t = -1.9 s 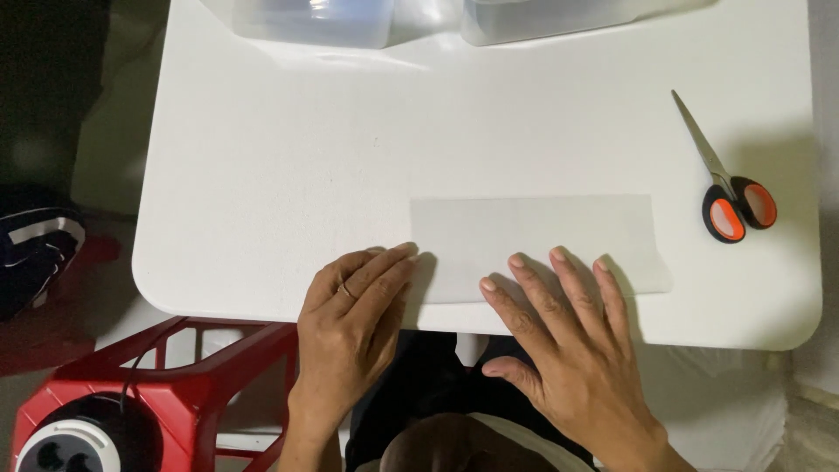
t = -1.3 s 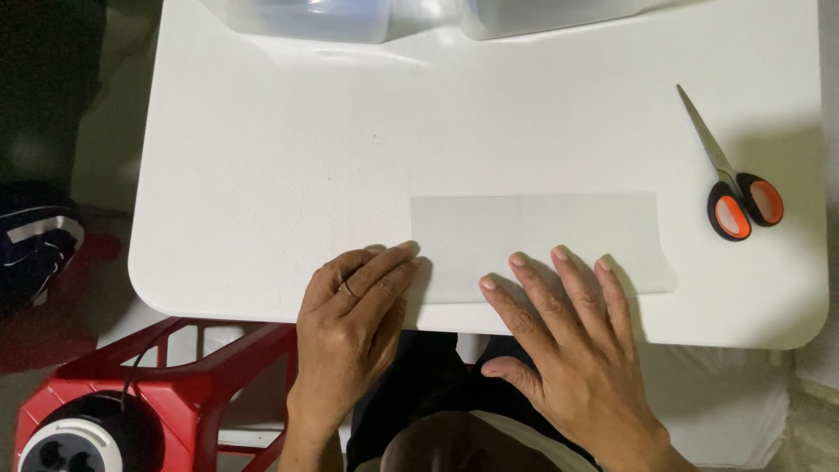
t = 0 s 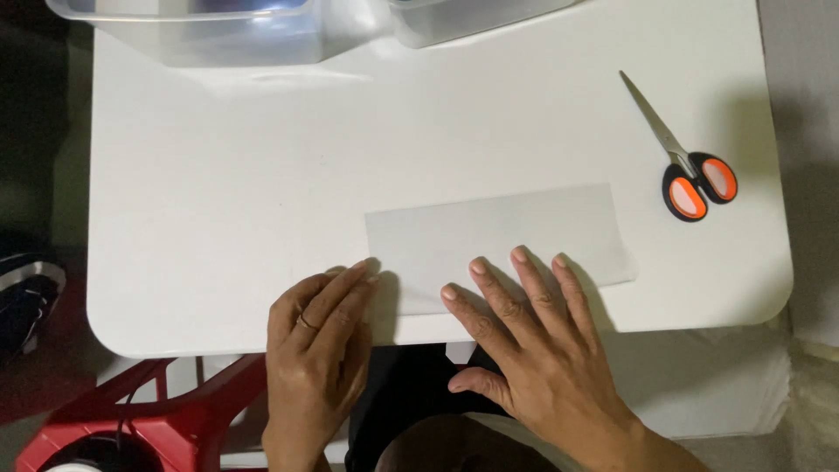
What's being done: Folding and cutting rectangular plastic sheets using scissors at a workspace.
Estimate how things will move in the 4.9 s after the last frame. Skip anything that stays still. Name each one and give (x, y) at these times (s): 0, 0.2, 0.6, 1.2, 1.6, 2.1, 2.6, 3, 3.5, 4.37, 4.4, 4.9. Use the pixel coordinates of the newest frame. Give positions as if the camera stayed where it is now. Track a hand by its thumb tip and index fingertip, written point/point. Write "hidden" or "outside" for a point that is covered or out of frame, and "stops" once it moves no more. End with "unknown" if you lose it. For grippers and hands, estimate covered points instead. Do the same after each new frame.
folded clear plastic sheet: (496, 248) (496, 247) (492, 251) (496, 251) (492, 251) (493, 250) (500, 251) (500, 250) (500, 253) (501, 253) (501, 253) (513, 261)
left hand: (354, 307)/(372, 281) (434, 357)/(433, 327) (452, 351)/(449, 303) (426, 344)/(419, 315) (403, 346)/(394, 322) (456, 353)/(443, 323) (449, 337)/(444, 322) (450, 335)/(445, 319) (454, 343)/(448, 322) (454, 343)/(448, 321) (454, 343)/(448, 321) (486, 367)/(478, 343)
right hand: (442, 392)/(447, 291) (447, 388)/(449, 291) (468, 356)/(454, 292) (474, 348)/(449, 291) (476, 348)/(449, 291) (473, 348)/(450, 291) (471, 363)/(452, 303) (497, 352)/(472, 303) (564, 333)/(542, 293) (652, 330)/(625, 289) (652, 329)/(625, 289) (663, 293)/(641, 263)

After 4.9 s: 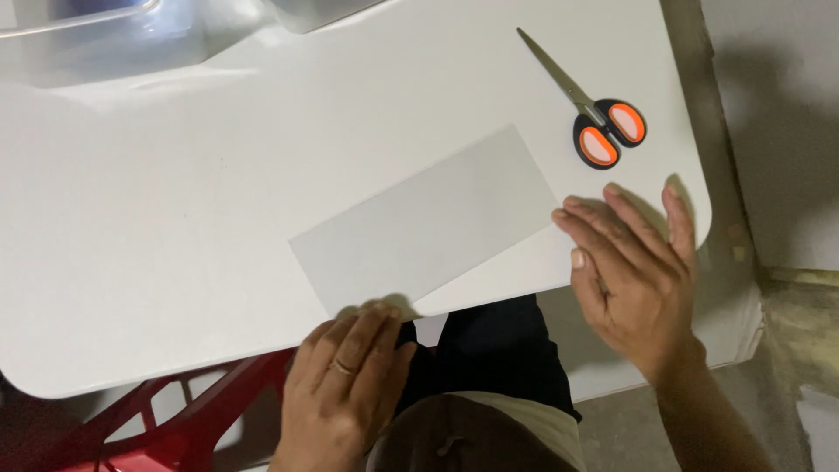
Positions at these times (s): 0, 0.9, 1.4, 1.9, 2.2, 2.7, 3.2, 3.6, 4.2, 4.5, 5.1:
folded clear plastic sheet: (423, 233) (416, 237) (379, 231) (363, 227) (366, 232) (365, 232) (375, 218) (376, 217) (402, 257) (422, 284) (386, 299)
left hand: (415, 343)/(400, 320) (422, 350)/(417, 308) (486, 383)/(434, 285) (483, 374)/(428, 281) (479, 374)/(427, 286) (398, 246)/(406, 201) (407, 180)/(426, 126) (408, 183)/(426, 125) (368, 241)/(353, 181) (367, 416)/(388, 346) (417, 362)/(430, 338)
right hand: (578, 242)/(557, 216) (557, 241)/(537, 194) (442, 319)/(417, 265) (433, 203)/(406, 172) (418, 135)/(398, 105) (468, 145)/(430, 123) (469, 217)/(415, 223) (487, 312)/(454, 307) (476, 332)/(462, 333) (508, 360)/(498, 366) (635, 133)/(643, 108)

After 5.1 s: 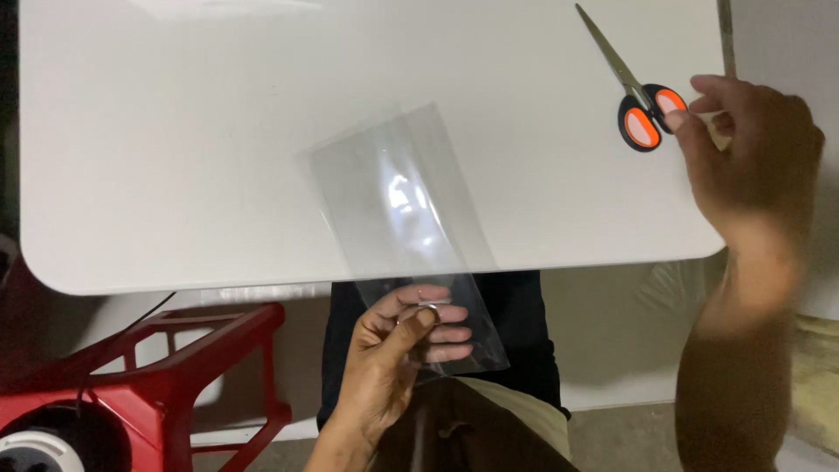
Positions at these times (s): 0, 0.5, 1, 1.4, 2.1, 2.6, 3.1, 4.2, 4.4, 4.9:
folded clear plastic sheet: (409, 249) (401, 247) (364, 235) (357, 236) (352, 235) (351, 233) (372, 238) (364, 235) (362, 236) (377, 235)
black and orange scissors: (637, 92) (642, 100) (582, 339) (546, 390) (521, 400) (523, 404) (515, 386) (515, 387) (514, 384) (522, 382)
left hand: (433, 313)/(447, 294) (448, 323)/(451, 297) (416, 301)/(421, 273) (410, 291)/(416, 263) (407, 290)/(410, 265) (408, 291)/(410, 264) (423, 312)/(425, 282) (421, 318)/(423, 278) (422, 317)/(423, 279) (382, 322)/(399, 273)
right hand: (678, 120)/(688, 98) (644, 134)/(651, 112) (573, 381)/(563, 335) (584, 410)/(513, 420) (560, 438)/(493, 437) (565, 440)/(495, 442) (605, 449)/(485, 419) (611, 446)/(502, 433) (595, 449)/(503, 428) (612, 444)/(512, 423)

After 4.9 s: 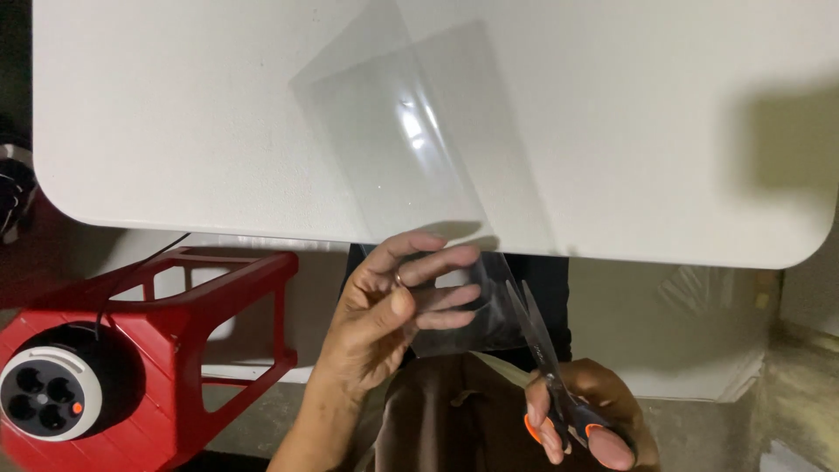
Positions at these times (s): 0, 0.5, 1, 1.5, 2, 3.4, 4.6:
folded clear plastic sheet: (419, 199) (424, 218) (423, 218) (428, 223) (437, 239) (419, 251) (448, 249)
left hand: (417, 297)/(438, 245) (458, 294)/(472, 273) (458, 294)/(470, 272) (451, 300)/(458, 247) (444, 281)/(457, 266) (447, 286)/(463, 275) (433, 310)/(456, 257)
right hand: (646, 458)/(532, 415) (637, 463)/(525, 419) (623, 470)/(524, 417) (630, 462)/(534, 421) (585, 442)/(527, 426) (594, 448)/(524, 420) (604, 449)/(527, 419)

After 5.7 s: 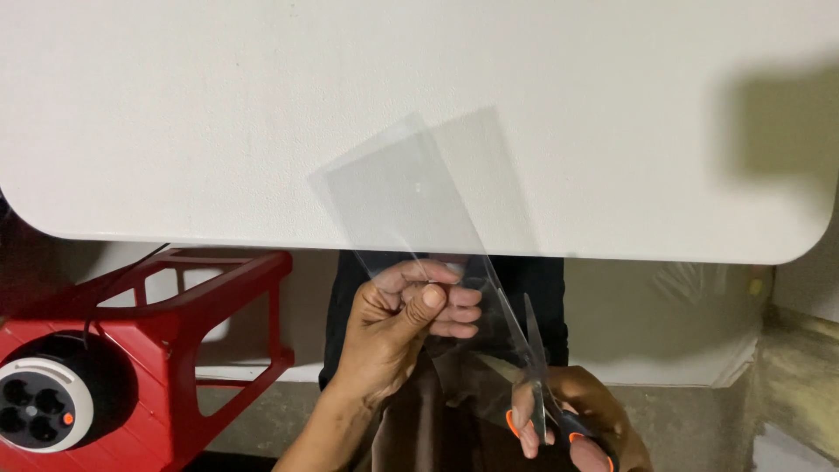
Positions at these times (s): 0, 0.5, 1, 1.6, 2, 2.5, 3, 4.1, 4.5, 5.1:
folded clear plastic sheet: (426, 282) (427, 282) (434, 297) (432, 289) (443, 296) (445, 297) (456, 302) (456, 333) (457, 332) (466, 347)
black and orange scissors: (540, 382) (541, 377) (537, 379) (532, 363) (535, 359) (538, 358) (549, 365) (545, 380) stops
left hand: (438, 293)/(456, 280) (439, 290)/(455, 279) (446, 299)/(461, 287) (439, 293)/(454, 279) (449, 299)/(466, 287) (453, 298)/(467, 288) (438, 347)/(436, 287) (454, 299)/(470, 286) (453, 295)/(470, 283) (465, 311)/(482, 298)
right hand: (597, 457)/(521, 427) (597, 460)/(521, 418) (589, 458)/(513, 417) (577, 435)/(517, 408) (584, 431)/(510, 399) (587, 432)/(521, 398) (607, 440)/(531, 410) (603, 471)/(523, 420) (604, 451)/(527, 413) (613, 467)/(522, 423)

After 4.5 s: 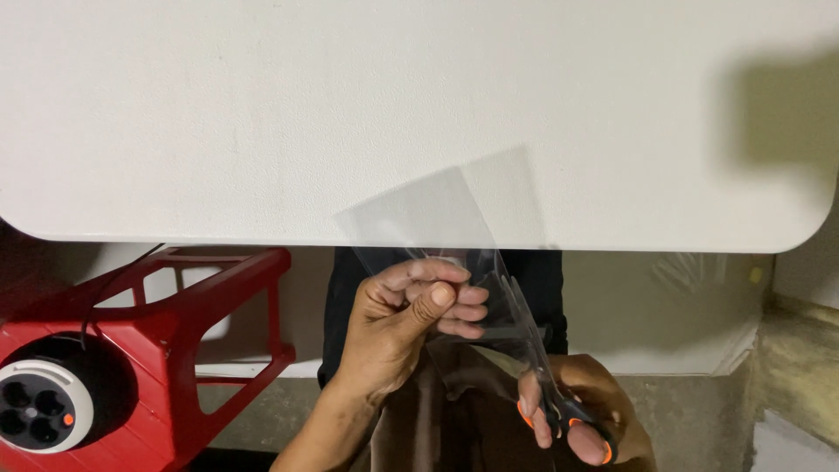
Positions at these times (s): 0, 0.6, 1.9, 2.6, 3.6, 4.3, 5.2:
folded clear plastic sheet: (452, 328) (462, 343) (462, 356) (459, 355) (468, 364) (475, 370) (476, 374)
left hand: (448, 291)/(465, 278) (461, 307)/(479, 293) (453, 297)/(475, 281) (449, 297)/(472, 283) (455, 304)/(477, 287) (467, 311)/(486, 303) (473, 317)/(493, 312)
right hand: (602, 445)/(526, 408) (611, 461)/(520, 418) (598, 456)/(515, 411) (568, 416)/(525, 404) (587, 443)/(526, 404) (586, 433)/(526, 399) (578, 426)/(521, 394)

